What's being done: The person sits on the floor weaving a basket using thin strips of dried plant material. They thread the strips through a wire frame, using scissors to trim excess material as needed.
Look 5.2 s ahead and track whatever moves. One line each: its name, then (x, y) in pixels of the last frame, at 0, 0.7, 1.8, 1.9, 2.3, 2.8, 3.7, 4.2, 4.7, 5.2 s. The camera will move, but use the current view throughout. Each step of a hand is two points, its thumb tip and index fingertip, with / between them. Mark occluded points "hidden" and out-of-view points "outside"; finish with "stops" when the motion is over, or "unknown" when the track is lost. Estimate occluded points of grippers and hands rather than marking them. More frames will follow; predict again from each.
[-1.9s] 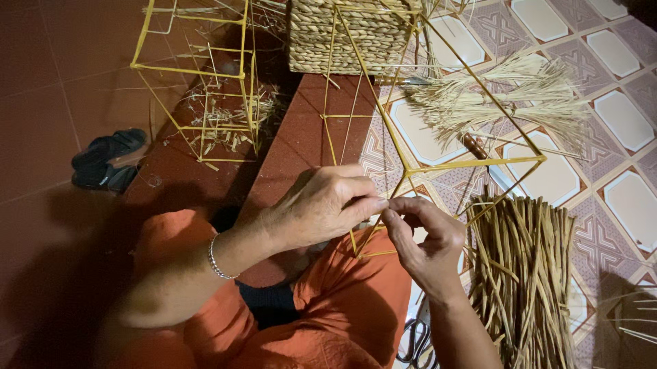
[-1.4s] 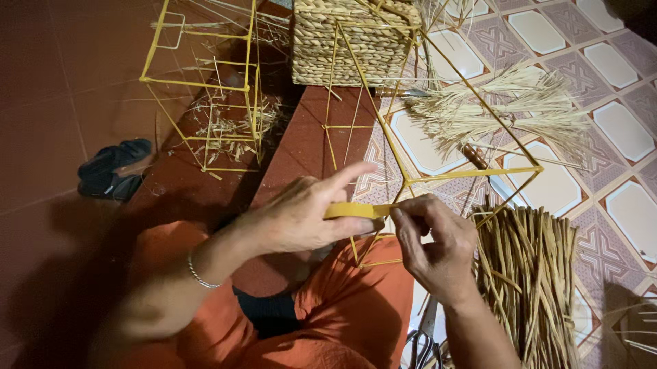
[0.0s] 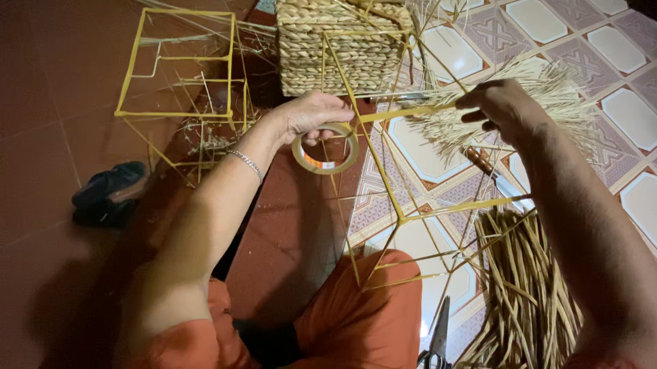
yellow wire box frame: (416, 164) (385, 151) (364, 175) (361, 174) (368, 175) (364, 178) (365, 176) (367, 175) (367, 171) (362, 168)
roll of yellow tape: (324, 147) (295, 148) (273, 189) (269, 179) (282, 163) hidden hidden hidden hidden (261, 169)
left hand: (351, 116)/(343, 125) (317, 112)/(317, 91) (292, 185)/(288, 186) (288, 172)/(287, 172) (302, 152)/(288, 154) (307, 161)/(293, 161) (311, 153)/(321, 153) (321, 157)/(315, 157) (317, 149)/(314, 152) (315, 148)/(313, 150)
right hand: (462, 99)/(457, 101) (455, 91)/(441, 88) (424, 158)/(427, 154) (425, 153)/(426, 158) (435, 135)/(438, 132) (428, 142)/(431, 140) (430, 143)/(426, 146) (424, 145)/(421, 136) (431, 140)/(424, 145) (384, 142)/(389, 144)

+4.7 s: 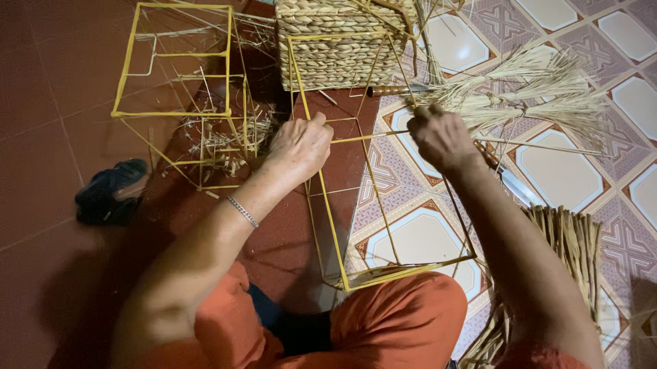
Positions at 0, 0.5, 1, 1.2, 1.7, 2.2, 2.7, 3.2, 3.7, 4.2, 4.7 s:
yellow wire box frame: (370, 161) (365, 158) (365, 160) (366, 158) (368, 158) (366, 157) (368, 156) (366, 150) (364, 146) (362, 147) (371, 145)
roll of yellow tape: hidden (262, 161) (265, 163) hidden hidden hidden hidden hidden (296, 146) (297, 157) (315, 158)
left hand: (318, 140)/(316, 142) (316, 138)/(315, 141) (316, 137)/(319, 137) (319, 136)/(318, 139) (321, 137)/(316, 138) (326, 144)/(317, 144) (328, 144)/(315, 141) (327, 138)/(322, 132) (313, 140)/(303, 115) (305, 131)/(303, 135) (312, 148)/(301, 163)
right hand: (434, 129)/(428, 134) (387, 131)/(392, 133) (342, 141)/(339, 140) (397, 128)/(395, 130) (415, 130)/(428, 137) (424, 123)/(414, 132) (406, 130)/(411, 122) (398, 132)/(393, 115) (321, 140)/(327, 137) (321, 135)/(329, 134) (341, 129)/(346, 131)

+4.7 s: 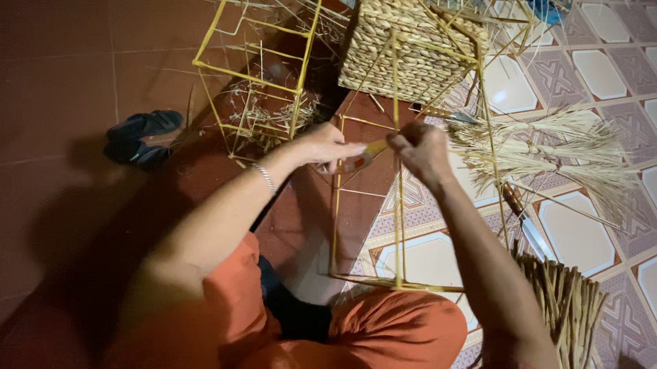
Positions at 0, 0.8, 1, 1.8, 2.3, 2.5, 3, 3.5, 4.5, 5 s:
yellow wire box frame: (416, 161) (382, 196) (379, 201) (381, 186) (386, 181) (387, 182) (388, 184) (385, 189) stops
roll of yellow tape: (356, 159) (418, 178) (412, 186) (321, 154) (297, 163) (294, 162) (279, 155) (275, 154) (277, 156) (275, 160)
left hand: (357, 148)/(341, 160) (414, 166)/(415, 175) (412, 174)/(411, 183) (343, 145)/(327, 149) (321, 166)/(300, 155) (321, 164)/(301, 155) (317, 159)/(316, 164) (318, 163)/(320, 147) (328, 158)/(321, 159) (327, 162)/(323, 160)
right hand: (391, 138)/(394, 141) (457, 182)/(453, 182) (446, 188)/(443, 191) (451, 181)/(450, 188) (452, 180)/(451, 185) (453, 180)/(452, 186) (453, 182)/(458, 175) (445, 182)/(448, 181) (410, 180)/(409, 187) (352, 179)/(344, 173)

